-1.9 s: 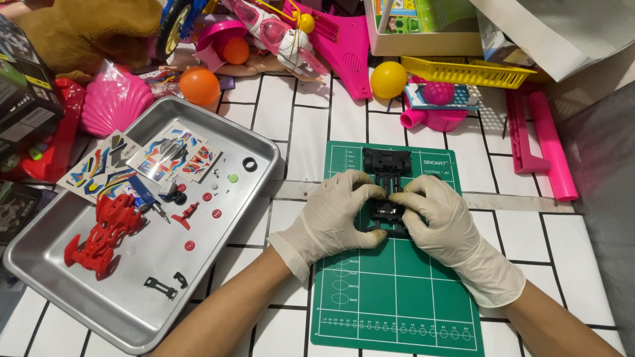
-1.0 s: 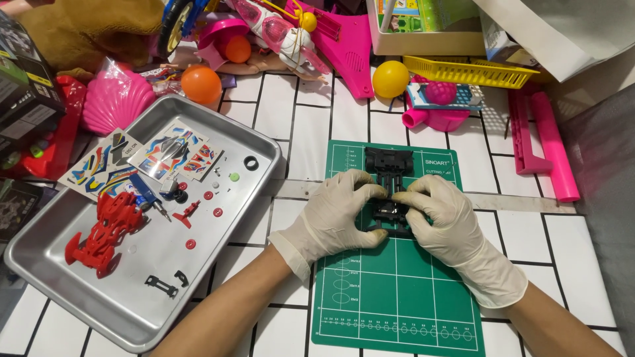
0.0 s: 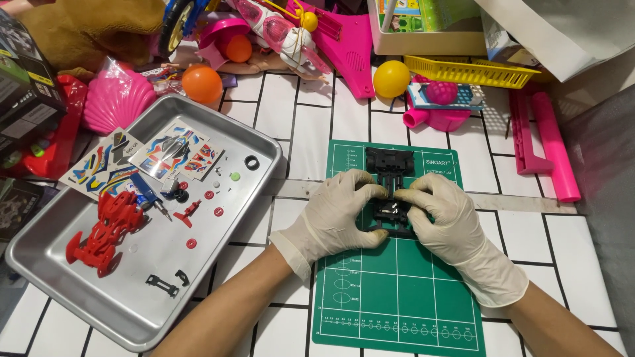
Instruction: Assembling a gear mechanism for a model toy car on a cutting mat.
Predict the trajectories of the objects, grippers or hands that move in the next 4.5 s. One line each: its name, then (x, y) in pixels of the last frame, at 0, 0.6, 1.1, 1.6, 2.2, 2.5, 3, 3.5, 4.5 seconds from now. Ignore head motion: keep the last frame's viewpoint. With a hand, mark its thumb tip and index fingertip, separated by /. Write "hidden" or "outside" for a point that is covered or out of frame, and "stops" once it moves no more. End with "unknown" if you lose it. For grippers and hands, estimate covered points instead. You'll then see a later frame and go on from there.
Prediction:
left hand: (385, 234)/(386, 192) (384, 234)/(385, 194) (383, 234)/(385, 193) (389, 237)/(389, 192) (289, 157)/(305, 144) (213, 165)/(219, 150) (223, 152)/(231, 140) (386, 183)/(394, 157) (381, 175)/(387, 155)
right hand: (417, 200)/(400, 197) (415, 202)/(398, 200) (416, 200)/(399, 197) (410, 192)/(397, 188) (408, 195)/(399, 193) (409, 195)/(399, 195) (409, 194)/(399, 194) (408, 194)/(405, 189) (399, 199)/(400, 193)

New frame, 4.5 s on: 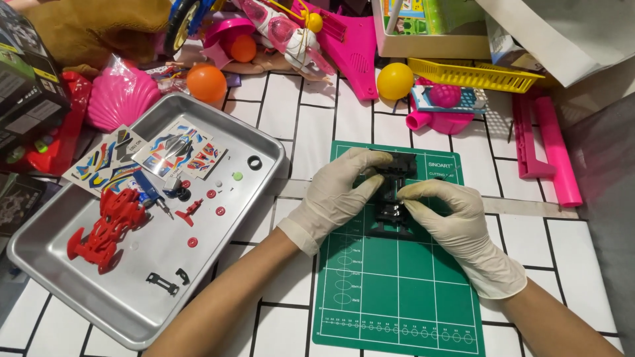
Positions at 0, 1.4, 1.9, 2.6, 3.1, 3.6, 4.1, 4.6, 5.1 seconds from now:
left hand: (383, 177)/(389, 157) (388, 242)/(381, 188) stops
right hand: (400, 201)/(402, 195) (396, 202)/(392, 199) (391, 207)/(388, 191) (395, 201)/(386, 192) (395, 200)/(387, 191) (394, 202)/(384, 192) (395, 204)/(389, 182) (392, 205)/(383, 182) (392, 205)/(383, 176)

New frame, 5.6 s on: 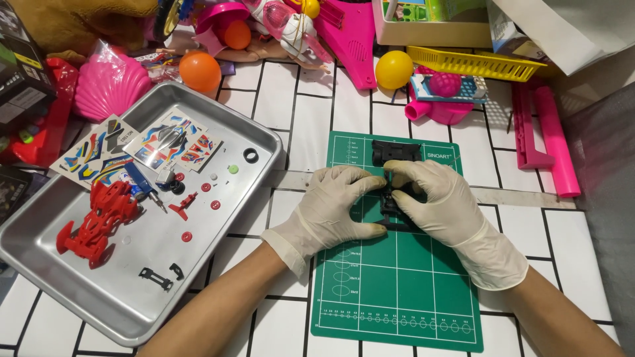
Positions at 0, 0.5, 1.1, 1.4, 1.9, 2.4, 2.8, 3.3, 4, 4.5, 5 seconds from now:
right hand: (394, 194)/(386, 168) (396, 195)/(384, 173) (407, 190)/(383, 174) (407, 194)/(383, 180) (412, 189)/(389, 173) (409, 201)/(384, 189) (413, 197)/(387, 182) (416, 196)/(391, 184) (409, 201)/(392, 196) (421, 187)/(400, 187) (418, 189)/(398, 190)

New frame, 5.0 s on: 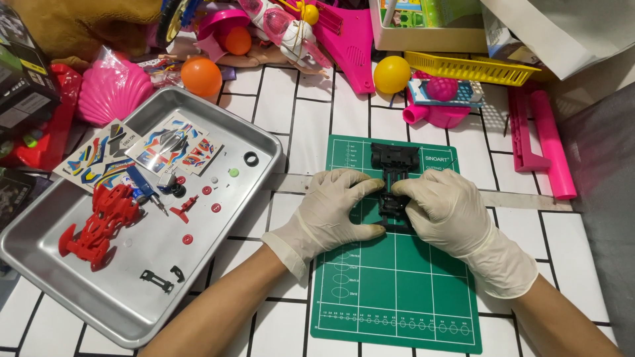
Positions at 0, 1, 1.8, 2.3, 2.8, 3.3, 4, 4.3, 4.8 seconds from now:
right hand: (417, 191)/(397, 192) (406, 202)/(394, 206) (401, 206)/(390, 203) (407, 205)/(392, 202) (409, 206)/(391, 204) (411, 200)/(395, 203) (410, 202)/(396, 206) stops

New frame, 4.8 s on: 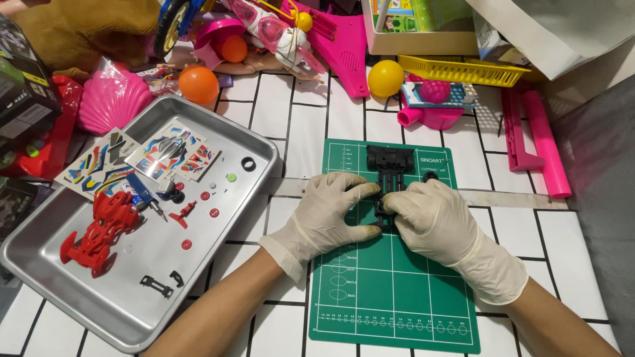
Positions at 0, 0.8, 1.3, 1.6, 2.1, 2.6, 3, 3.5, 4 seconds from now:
left hand: (381, 233)/(375, 190) (382, 233)/(376, 189) (381, 233)/(376, 189) (381, 232)/(375, 189) (381, 233)/(376, 189) (381, 233)/(375, 189) (381, 233)/(375, 189) (383, 224)/(376, 176) (244, 163)/(250, 134)
right hand: (402, 205)/(386, 208) (405, 202)/(392, 207) (403, 205)/(387, 206) (405, 205)/(387, 205) (401, 205)/(387, 207) (403, 206)/(388, 207) (401, 205)/(392, 210) (417, 182)/(404, 186) (415, 195)/(402, 196)

